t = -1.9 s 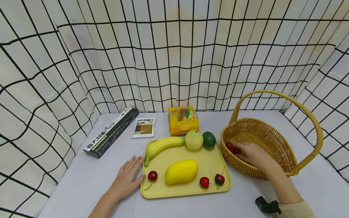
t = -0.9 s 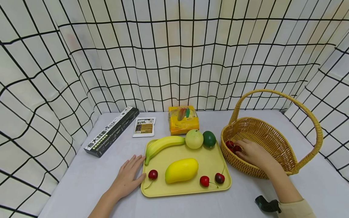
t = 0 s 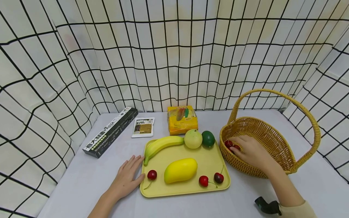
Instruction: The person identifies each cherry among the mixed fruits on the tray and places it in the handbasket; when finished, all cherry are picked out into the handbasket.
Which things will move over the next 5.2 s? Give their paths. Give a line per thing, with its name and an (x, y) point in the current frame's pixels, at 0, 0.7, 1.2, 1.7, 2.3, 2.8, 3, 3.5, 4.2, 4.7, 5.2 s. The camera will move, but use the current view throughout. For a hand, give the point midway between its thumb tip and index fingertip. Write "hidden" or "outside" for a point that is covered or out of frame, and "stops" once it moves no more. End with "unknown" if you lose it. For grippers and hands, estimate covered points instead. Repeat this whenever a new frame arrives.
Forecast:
red cherry with a dark patch: (203, 181) (203, 181) (203, 181) (203, 181) (203, 181) (203, 179) (204, 179) (203, 180) (203, 178) (207, 171) (218, 156)
right hand: (222, 145) (206, 158) (197, 172) (194, 181) (193, 182) (195, 180) (195, 180) (194, 181) (194, 179) (199, 171) (210, 158)

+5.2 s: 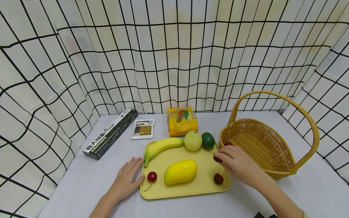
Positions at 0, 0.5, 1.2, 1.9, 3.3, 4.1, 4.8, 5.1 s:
red cherry with a dark patch: (218, 157) (230, 149) (238, 149) (239, 152) (240, 155) (243, 158) stops
right hand: (210, 159) (221, 150) (229, 148) (229, 153) (229, 152) (227, 147) (215, 155) (210, 161)

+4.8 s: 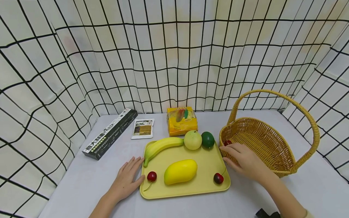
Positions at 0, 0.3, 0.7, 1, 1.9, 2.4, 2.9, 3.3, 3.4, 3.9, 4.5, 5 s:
blackish-red cherry: (218, 179) (218, 179) (218, 179) (218, 179) (218, 179) (218, 179) (217, 178) (216, 178) (216, 178) (216, 179) (216, 173) (223, 159)
right hand: (215, 155) (210, 161) (207, 170) (207, 174) (209, 180) (209, 181) (208, 179) (208, 179) (208, 179) (208, 180) (207, 173) (214, 160)

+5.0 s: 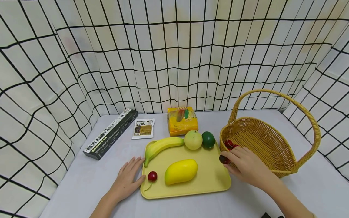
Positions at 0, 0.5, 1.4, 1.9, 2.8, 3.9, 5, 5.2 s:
blackish-red cherry: (224, 159) (234, 150) (236, 150) (236, 152) (237, 154) hidden hidden (237, 155)
right hand: (215, 160) (225, 151) (226, 151) (227, 154) (229, 153) (223, 146) (200, 151) (194, 153)

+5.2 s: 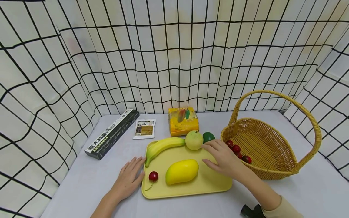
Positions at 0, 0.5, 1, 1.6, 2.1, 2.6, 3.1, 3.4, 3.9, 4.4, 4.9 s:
deep red cherry with a green stem: (153, 176) (153, 176) (153, 176) (153, 176) (153, 176) (155, 177) (155, 180) (155, 181) (155, 182) (154, 184) (160, 178)
right hand: (195, 153) (174, 164) (160, 175) (149, 181) (147, 178) (148, 176) (149, 180) (148, 180) (148, 181) (147, 184) (152, 178)

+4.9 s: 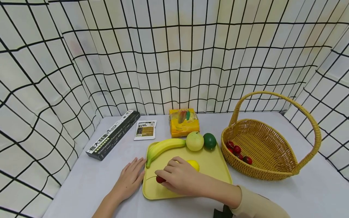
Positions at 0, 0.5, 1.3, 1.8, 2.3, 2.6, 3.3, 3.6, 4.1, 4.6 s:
deep red cherry with a green stem: (161, 178) (174, 164) (200, 154) (217, 150) (232, 145) (233, 146) (234, 151) stops
right hand: (153, 179) (166, 165) (191, 155) (209, 150) (223, 145) (224, 146) (226, 153) stops

